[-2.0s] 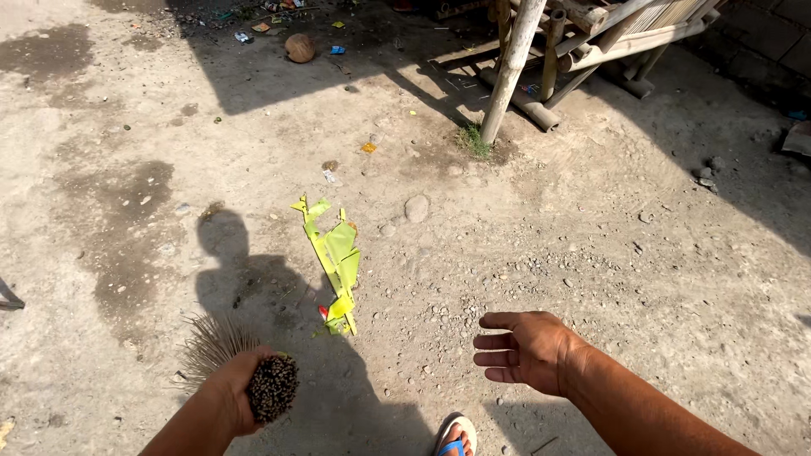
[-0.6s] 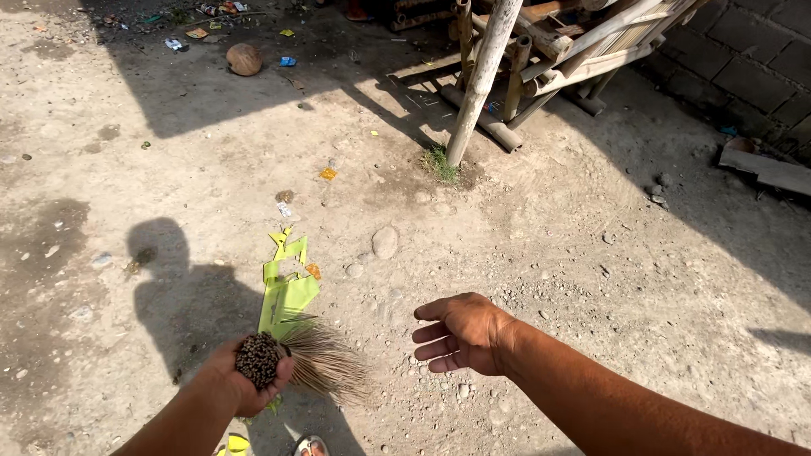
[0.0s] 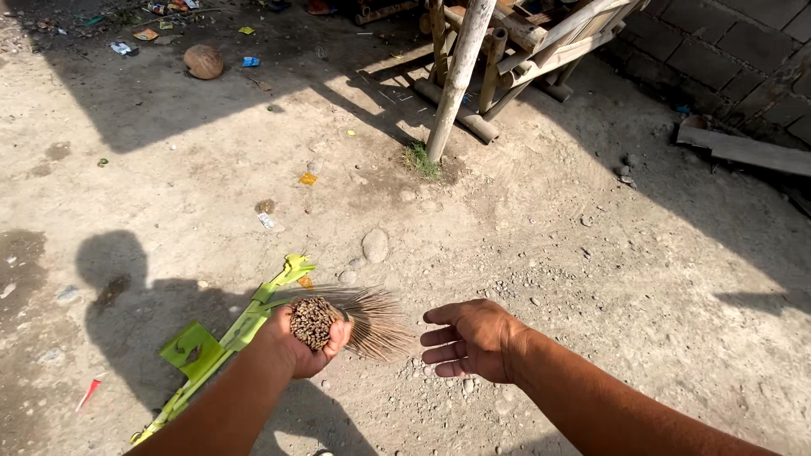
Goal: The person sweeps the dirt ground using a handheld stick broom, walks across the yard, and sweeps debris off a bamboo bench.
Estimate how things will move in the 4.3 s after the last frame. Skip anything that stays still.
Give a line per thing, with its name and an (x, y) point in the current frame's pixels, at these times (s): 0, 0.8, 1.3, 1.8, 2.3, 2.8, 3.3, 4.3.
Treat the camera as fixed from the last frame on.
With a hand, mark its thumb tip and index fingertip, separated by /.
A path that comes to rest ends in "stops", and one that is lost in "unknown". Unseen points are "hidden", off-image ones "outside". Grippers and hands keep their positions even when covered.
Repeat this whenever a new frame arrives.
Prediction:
stick broom: (340, 322) (329, 336) (294, 366) (493, 369) (371, 353) (513, 365) (554, 403) (631, 450)
torn green banana leaf: (234, 339) (209, 331) stops
green snack packet: (191, 350) (142, 357) stops
left hand: (295, 307)/(335, 325) (315, 306)/(330, 321) (277, 340)/(295, 351) (470, 337)/(490, 357) (375, 334)/(382, 348) (497, 332)/(514, 355) (566, 387)/(571, 401) (611, 406)/(628, 428)
right hand: (434, 315)/(426, 324) (433, 306)/(422, 315) (589, 362)/(567, 365) (594, 355)/(567, 358) (573, 375)/(549, 375) (636, 416)/(610, 416) outside outside

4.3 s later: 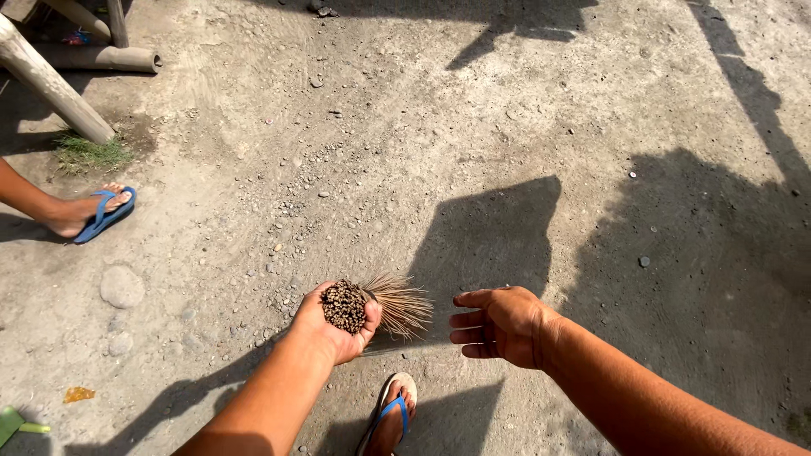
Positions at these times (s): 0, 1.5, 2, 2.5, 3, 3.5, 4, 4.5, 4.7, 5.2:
stick broom: (367, 307) outside outside outside outside outside outside outside outside outside
torn green banana leaf: (10, 426) (10, 426) (10, 426) (10, 426) outside outside outside outside outside hidden
orange wrapper scrap: (79, 394) (79, 394) (79, 394) hidden hidden hidden outside outside stops
left hand: (333, 288)/(354, 293) outside outside outside outside outside outside outside outside outside
right hand: (465, 295)/(453, 306) outside/(0, 444) outside/(1, 387) outside outside outside outside outside outside outside

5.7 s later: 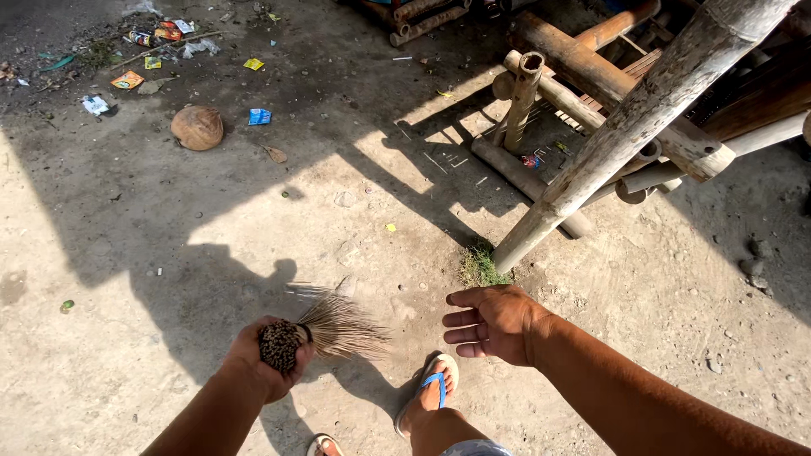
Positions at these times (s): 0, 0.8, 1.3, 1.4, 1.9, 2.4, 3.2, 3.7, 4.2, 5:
stick broom: (309, 334) (402, 251) (445, 191) (447, 186) (363, 159) (367, 156) (411, 143) (457, 117) (419, 127) (391, 105)
tiny yellow scrap: (390, 227) (390, 227) (390, 227) (390, 227) (390, 227) (369, 199) (392, 36) (392, 36) hidden hidden
left hand: (274, 318)/(302, 332) (377, 234)/(399, 251) (419, 177)/(435, 186) (420, 171)/(436, 177) (360, 143)/(366, 148) (349, 137)/(364, 146) (398, 127)/(406, 140) (454, 98)/(460, 108) (413, 115)/(420, 123) (392, 94)/(397, 100)
right hand: (455, 293)/(444, 302) (517, 196)/(506, 208) (500, 180)/(491, 193) (502, 171)/(493, 185) (431, 123)/(427, 138) (485, 117)/(475, 128) (504, 94)/(496, 107) (500, 87)/(492, 101) (511, 92)/(502, 105) (498, 92)/(491, 106)

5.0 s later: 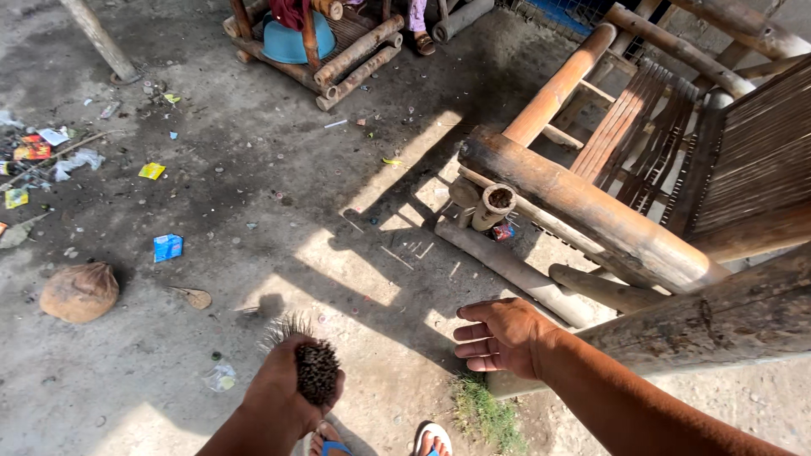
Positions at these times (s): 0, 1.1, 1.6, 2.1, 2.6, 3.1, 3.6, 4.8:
stick broom: (309, 361) (523, 293) (460, 260) (445, 279) (458, 252) (360, 192) (394, 161) (465, 75)
left hand: (308, 338)/(318, 346) (387, 198)/(384, 214) (395, 203)/(384, 230) (346, 191)/(342, 215) (291, 156)/(295, 179) (284, 138)/(284, 164) (326, 80)/(323, 106) (380, 5)/(374, 31)
right hand: (466, 309)/(459, 316) (529, 272)/(522, 279) (464, 257)/(467, 273) (435, 262)/(442, 272) (449, 232)/(451, 248) (373, 181)/(373, 202) (392, 150)/(400, 165) (470, 68)/(470, 89)

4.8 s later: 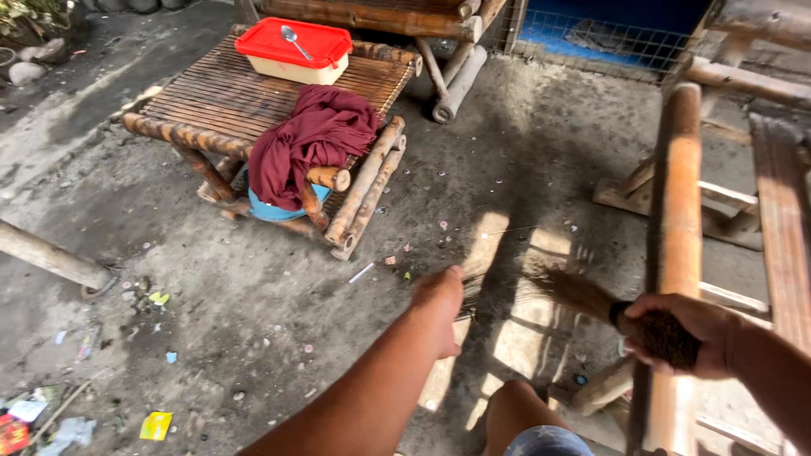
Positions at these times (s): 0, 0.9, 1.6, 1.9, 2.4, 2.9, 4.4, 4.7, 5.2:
stick broom: (611, 313) (608, 237) (585, 190) (577, 152) (577, 125) (613, 53) outside (674, 45) (725, 22)
left hand: (459, 264)/(444, 279) (513, 171)/(493, 196) (545, 114)/(531, 137) (517, 70)/(500, 93) (551, 37)/(536, 65) outside/(595, 28) outside outside outside
right hand: (628, 314)/(624, 330) (603, 240)/(609, 253) (589, 197)/(594, 208) (580, 154)/(580, 167) (584, 129)/(581, 139) (609, 53)/(605, 65) outside (662, 43)/(652, 46) (710, 16)/(710, 30)

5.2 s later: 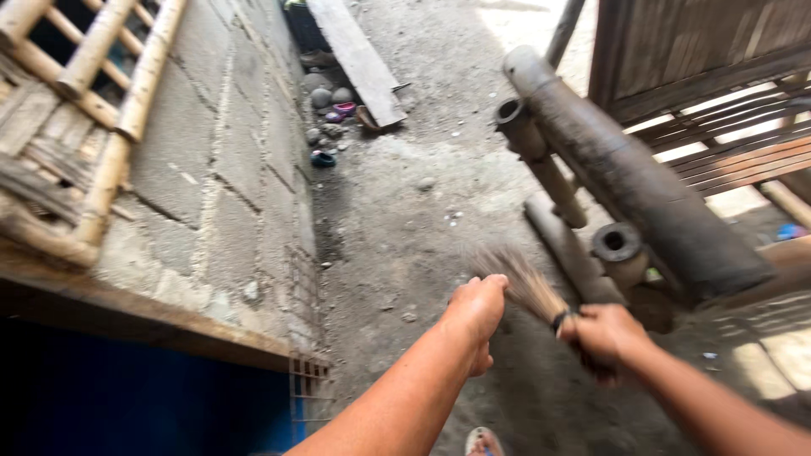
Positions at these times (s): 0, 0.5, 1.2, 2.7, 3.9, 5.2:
stick broom: (553, 312) (671, 433) outside outside outside outside
left hand: (499, 278)/(478, 287) (542, 298)/(517, 309) outside outside outside outside
right hand: (570, 337)/(576, 326) (692, 452)/outside outside outside outside outside

